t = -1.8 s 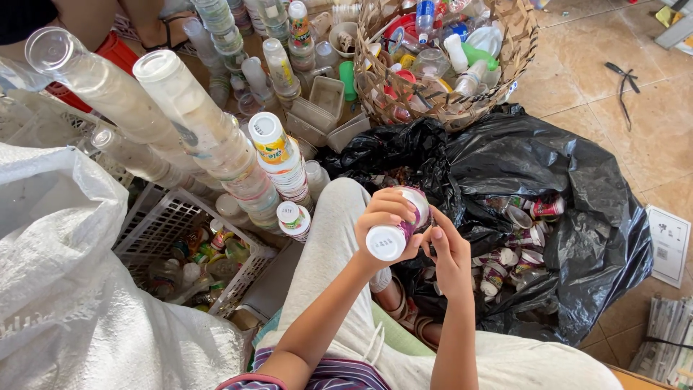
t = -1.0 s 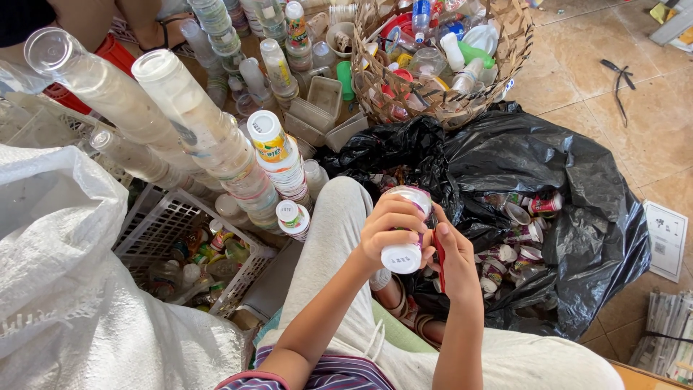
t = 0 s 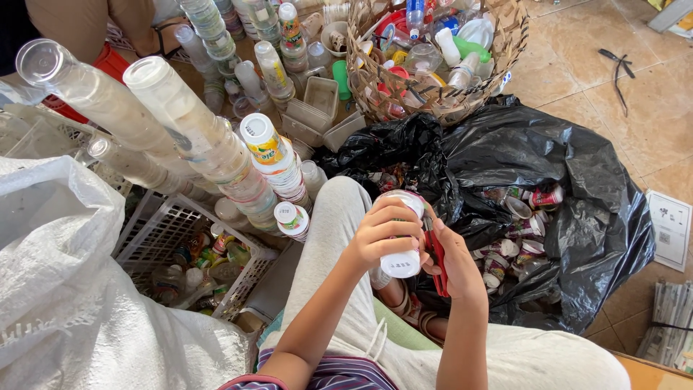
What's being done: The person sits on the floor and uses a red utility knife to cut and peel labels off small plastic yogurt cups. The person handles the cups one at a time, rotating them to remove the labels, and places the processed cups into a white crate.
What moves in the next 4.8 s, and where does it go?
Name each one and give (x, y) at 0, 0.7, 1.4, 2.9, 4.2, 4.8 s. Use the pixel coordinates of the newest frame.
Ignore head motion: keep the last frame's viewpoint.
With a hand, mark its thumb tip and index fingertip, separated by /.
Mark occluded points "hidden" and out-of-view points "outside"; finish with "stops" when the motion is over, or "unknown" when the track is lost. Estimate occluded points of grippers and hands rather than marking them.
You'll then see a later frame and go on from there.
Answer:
purple-labeled white plastic cup: (400, 233) (375, 205) (383, 212) (383, 215) (371, 213) (362, 209)
red utility knife: (436, 258) (449, 240) (436, 250) (436, 237) (425, 250) (420, 251)
left hand: (422, 247)/(423, 248) (370, 194)/(361, 180) (384, 201)/(379, 178) (407, 209)/(386, 205) (365, 214)/(348, 175) (352, 208)/(336, 177)
right hand: (442, 215)/(412, 225) (440, 232)/(441, 197) (422, 251)/(423, 222) (418, 219)/(420, 225) (412, 256)/(434, 202) (404, 250)/(428, 204)

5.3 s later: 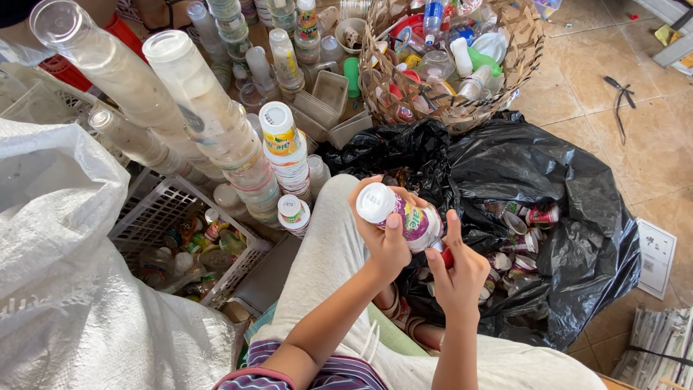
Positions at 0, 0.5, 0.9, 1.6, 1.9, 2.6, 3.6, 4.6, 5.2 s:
purple-labeled white plastic cup: (400, 217) (397, 226) (403, 238) (389, 232) (399, 206) (405, 209) (416, 211) (425, 221) (419, 215)
red utility knife: (445, 256) (449, 261) (452, 260) (455, 251) (451, 266) (457, 249) (460, 254) hidden hidden
left hand: (393, 215)/(378, 179) (396, 236)/(378, 195) (401, 259)/(397, 210) (393, 257)/(373, 192) (397, 210)/(379, 179) (390, 214)/(385, 178) (438, 211)/(406, 179) (447, 229)/(426, 188) (447, 221)/(424, 187)
right hand: (431, 250)/(453, 211) (433, 255)/(444, 219) (438, 258)/(446, 222) (450, 246)/(454, 214) (431, 259)/(446, 223) (447, 239)/(472, 200) (451, 242)/(461, 203) (462, 240)/(463, 208) (458, 234)/(459, 199)

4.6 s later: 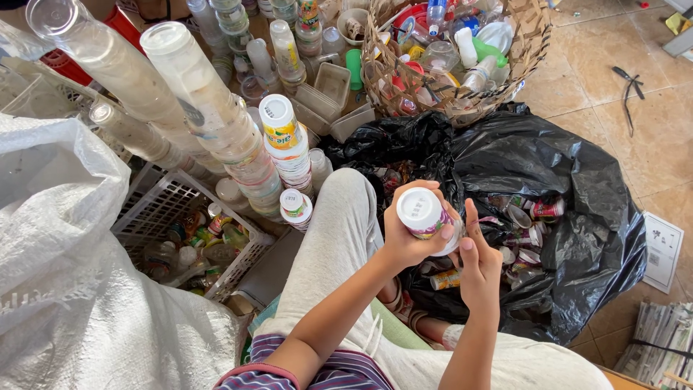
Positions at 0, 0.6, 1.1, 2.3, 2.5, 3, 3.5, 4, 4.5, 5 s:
purple-labeled white plastic cup: (428, 219) (422, 213) (427, 210) (409, 199) (403, 194) (391, 185) (412, 173) (409, 185) (401, 189) (404, 190)
red utility knife: hidden hidden (459, 241) (460, 236) (448, 239) (457, 207) (447, 216) (442, 229) (443, 234) (442, 228)
left hand: (450, 227)/(429, 185) (450, 219)/(427, 184) (447, 214)/(428, 180) (430, 206)/(419, 169) (422, 205)/(418, 164) (406, 191)/(399, 155) (423, 177)/(402, 146) (397, 187)/(389, 155) (391, 193)/(380, 162) (400, 192)/(380, 163)
right hand: (465, 238)/(467, 206) (461, 232)/(462, 196) (464, 219)/(462, 187) (433, 220)/(431, 221) (422, 224)/(422, 226) (440, 198)/(442, 198) (452, 195)/(445, 182) (426, 225)/(446, 190) (430, 233)/(447, 194) (429, 225)/(431, 221)

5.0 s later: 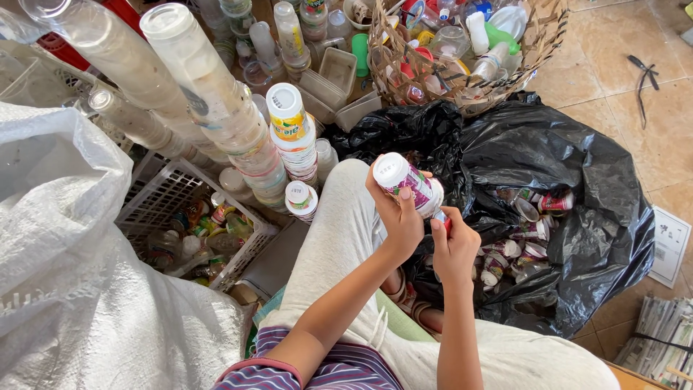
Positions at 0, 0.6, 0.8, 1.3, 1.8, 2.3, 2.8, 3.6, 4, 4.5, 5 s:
purple-labeled white plastic cup: (408, 185) (416, 188) (412, 188) (415, 189) (418, 194) (415, 195) (416, 201) (424, 196) (426, 184) (410, 187) (414, 199)
red utility knife: (446, 224) (453, 223) (451, 224) (450, 224) hidden hidden hidden hidden (437, 237) hidden hidden
left hand: (404, 187)/(384, 157) (411, 191)/(393, 158) (404, 191)/(389, 157) (412, 196)/(395, 156) (442, 201)/(412, 158) (436, 207)/(422, 153) (432, 216)/(426, 154) (436, 212)/(420, 168) (408, 188)/(413, 155) (432, 195)/(397, 161) (440, 204)/(406, 171)
right hand: (433, 221)/(435, 216) (446, 216)/(443, 237) (443, 215)/(442, 239) (446, 213)/(444, 239) (449, 210)/(443, 235) (450, 213)/(447, 239) (452, 216)/(445, 240) (455, 210)/(437, 233) (452, 215)/(434, 234) (434, 227)/(428, 240) (438, 232)/(431, 239)

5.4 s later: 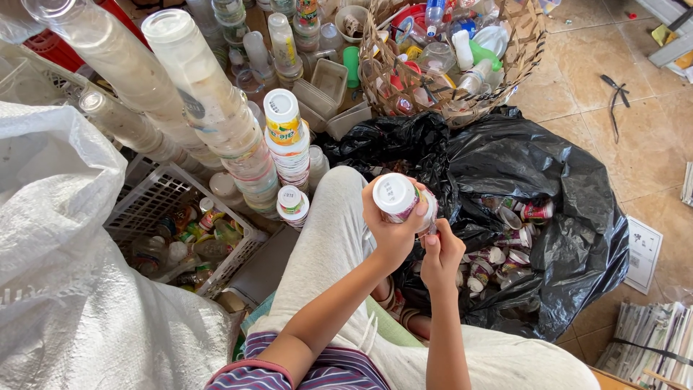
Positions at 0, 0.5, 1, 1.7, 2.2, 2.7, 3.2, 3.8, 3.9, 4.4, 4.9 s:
purple-labeled white plastic cup: (404, 203) (417, 210) (414, 207) (422, 208) (425, 210) (423, 202) (430, 202) (430, 187) (428, 188) (429, 182) (416, 170)
red utility knife: hidden hidden hidden hidden hidden hidden (470, 239) (474, 232) (470, 234) (471, 228) (457, 188)
left hand: (428, 203)/(393, 179) (442, 212)/(409, 184) (439, 207)/(405, 182) (446, 218)/(419, 184) (445, 221)/(422, 184) (445, 215)/(424, 181) (444, 212)/(427, 176) (438, 201)/(432, 161) (445, 213)/(429, 156) (438, 225)/(424, 162) (433, 208)/(411, 151)
right hand: (434, 235)/(425, 242) (447, 229)/(434, 239) (441, 227)/(434, 244) (452, 226)/(440, 245) (460, 229)/(439, 235) (461, 227)/(443, 243) (487, 223)/(456, 223) (455, 215)/(453, 210) (455, 215)/(452, 211) (458, 206)/(455, 206) (440, 184)/(447, 175)

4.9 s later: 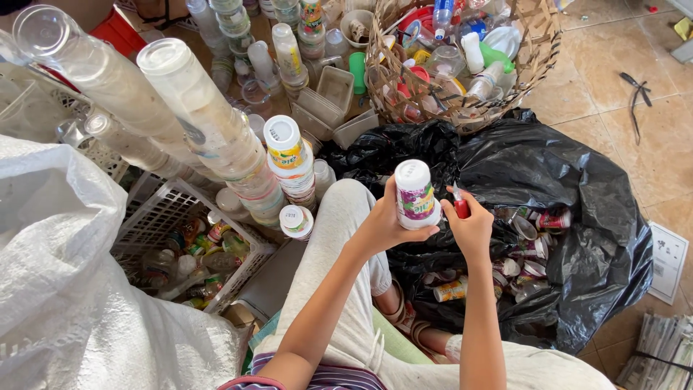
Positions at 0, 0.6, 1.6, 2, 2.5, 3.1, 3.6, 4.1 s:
purple-labeled white plastic cup: (416, 195) (419, 203) (421, 215) (421, 218) (436, 230) (431, 223) (430, 220) (426, 215)
red utility knife: (460, 206) (465, 231) (490, 234) (465, 243) (469, 246) (463, 251) (459, 255) (467, 263)
left hand: (434, 234)/(410, 174) (437, 237)/(413, 178) (440, 241)/(419, 186) (443, 244)/(422, 190) (451, 249)/(438, 205) (454, 256)/(432, 207) (458, 259)/(443, 200) (454, 258)/(437, 196)
right hand: (443, 202)/(449, 193) (441, 223)/(444, 214) (466, 218)/(470, 216) (452, 235)/(446, 211) (459, 240)/(453, 217) (462, 239)/(450, 221) (470, 236)/(451, 219) (498, 243)/(454, 222)

